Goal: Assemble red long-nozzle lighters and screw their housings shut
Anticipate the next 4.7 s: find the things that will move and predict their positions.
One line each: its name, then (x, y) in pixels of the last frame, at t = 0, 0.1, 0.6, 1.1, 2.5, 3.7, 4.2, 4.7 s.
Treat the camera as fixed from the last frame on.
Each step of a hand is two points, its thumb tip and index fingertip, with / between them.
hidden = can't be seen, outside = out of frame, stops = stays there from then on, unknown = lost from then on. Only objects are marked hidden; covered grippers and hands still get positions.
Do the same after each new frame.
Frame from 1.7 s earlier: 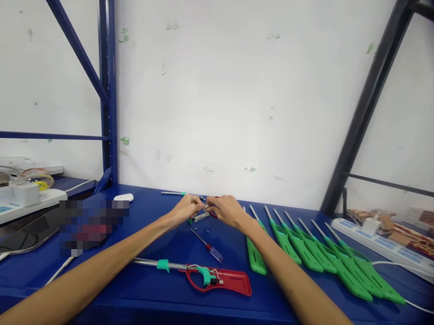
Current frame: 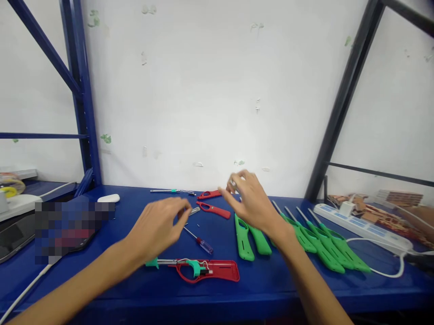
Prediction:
red long-nozzle lighter body: (188, 268) (188, 268) (191, 270) (188, 272) (193, 280) stops
clear plastic fuel tank: (231, 188) (238, 222) (218, 260) (215, 262) (214, 257) (205, 266) stops
left hand: (190, 212)/(189, 216) (187, 244)/(191, 249) (193, 278)/(201, 268) (193, 280)/(200, 272) (190, 270)/(198, 276) stops
right hand: (221, 192)/(229, 197) (226, 225)/(238, 234) (217, 262)/(211, 273) (212, 260)/(208, 272) (217, 259)/(201, 244) (211, 264)/(200, 261) (213, 266)/(201, 261) (209, 268)/(199, 264)

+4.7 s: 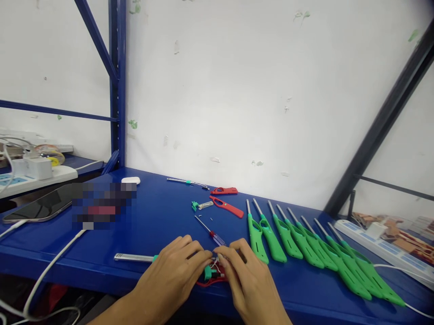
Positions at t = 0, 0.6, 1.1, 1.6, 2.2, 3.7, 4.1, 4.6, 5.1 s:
clear plastic fuel tank: (220, 258) (219, 259) (218, 258) (220, 255) (229, 260) (231, 264) (229, 265) stops
left hand: (204, 259)/(212, 263) (202, 259)/(209, 267) (202, 259)/(208, 268) (199, 259)/(209, 262) (211, 271)/(214, 261) (213, 279)/(219, 271) (213, 279)/(219, 271) (213, 279)/(219, 271) (212, 283)/(218, 273)
right hand: (225, 259)/(214, 253) (223, 259)/(213, 253) (220, 258)/(211, 253) (226, 254)/(220, 254) (235, 260)/(227, 259) (239, 267)/(228, 264) (238, 266)/(226, 262) (239, 266)/(223, 261) (239, 269)/(222, 264)

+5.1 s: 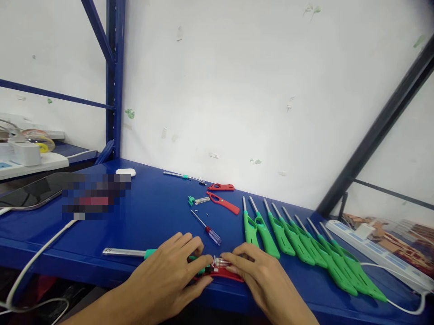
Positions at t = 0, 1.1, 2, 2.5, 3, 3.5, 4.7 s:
red long-nozzle lighter body: (199, 265) (198, 265) (199, 266) (199, 266) (199, 266) (199, 265) (192, 253)
clear plastic fuel tank: (222, 262) (224, 265) (224, 264) (224, 264) (225, 264) (231, 258) (231, 258)
left hand: (207, 277)/(213, 267) (206, 280)/(214, 269) (206, 280)/(214, 269) (206, 281)/(211, 273) (206, 280)/(212, 272) (206, 279)/(216, 265) (176, 241)/(180, 248)
right hand: (234, 264)/(217, 259) (235, 266)/(214, 258) (236, 267)/(216, 256) (234, 268)/(215, 258) (232, 269)/(217, 255) (320, 239)/(314, 237) (226, 214)/(225, 205)

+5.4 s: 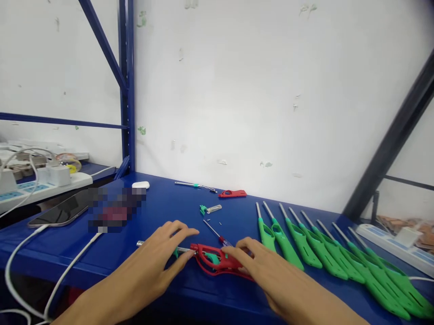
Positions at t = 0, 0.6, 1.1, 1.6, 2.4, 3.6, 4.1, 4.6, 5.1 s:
red long-nozzle lighter body: (205, 259) (206, 260) (204, 259) (205, 260) (206, 261) (212, 273) (214, 279) (217, 282) (222, 275)
red housing cover half: (224, 262) (224, 262) (225, 263) (225, 263) (227, 264) (235, 281) (238, 287) (241, 291) (245, 284)
left hand: (192, 249)/(199, 233) (193, 250)/(203, 252) (191, 252)/(199, 252) (190, 253)/(200, 246) (192, 250)/(198, 261) (194, 260)/(206, 254) (193, 261)/(214, 260) (194, 265)/(218, 265) (207, 271)/(219, 255)
right hand: (268, 278)/(220, 255) (265, 279)/(220, 256) (246, 274)/(228, 261) (253, 276)/(232, 258) (237, 284)/(231, 263) (237, 297)/(229, 268) (243, 307)/(230, 271) (240, 309)/(230, 273) (243, 291)/(232, 266)

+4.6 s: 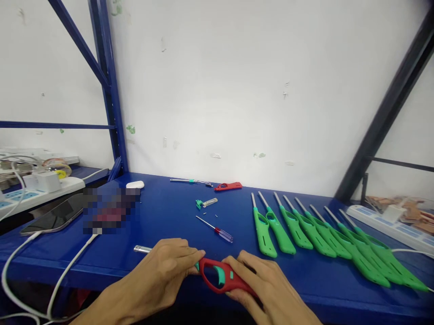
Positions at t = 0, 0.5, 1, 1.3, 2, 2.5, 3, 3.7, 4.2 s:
red long-nozzle lighter body: (212, 273) (217, 266) (217, 269) (216, 273) (221, 262) (245, 232) (246, 233) (211, 262) (202, 251)
red housing cover half: (232, 279) (238, 272) (239, 275) (239, 281) (250, 282) (260, 259) (260, 260) (238, 279) (221, 259)
left hand: (189, 259)/(212, 257) (202, 263)/(214, 248) (189, 259)/(196, 272) (190, 266)/(194, 279) (205, 252)/(212, 251) (195, 239)/(202, 223) (196, 240)/(203, 236) (187, 256)/(217, 254) (197, 253)/(207, 249)
right hand: (233, 295)/(225, 263) (237, 279)/(227, 256) (238, 289)/(229, 262) (238, 293)/(229, 262) (264, 292)/(237, 259) (255, 279)/(246, 264) (258, 282)/(246, 276) (251, 285)/(235, 268) (214, 197)/(221, 204)

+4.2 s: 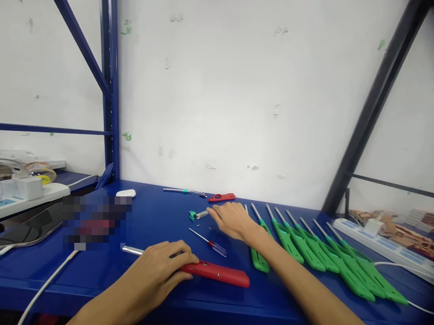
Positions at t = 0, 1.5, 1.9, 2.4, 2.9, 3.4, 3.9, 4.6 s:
red long-nozzle lighter body: (195, 266) (191, 252) stops
red housing cover half: (215, 274) (208, 257) stops
small silver screw: (210, 228) hidden (234, 251) (233, 250) (234, 252) hidden hidden hidden
left hand: (190, 268)/(200, 264) (188, 255)/(192, 260) stops
right hand: (209, 208)/(215, 215) (227, 247)/(244, 251) (226, 251)/(241, 254) (225, 250)/(240, 253) (225, 255)/(239, 252) (222, 255)/(237, 253) (222, 254)/(234, 250) (224, 260)/(236, 252)

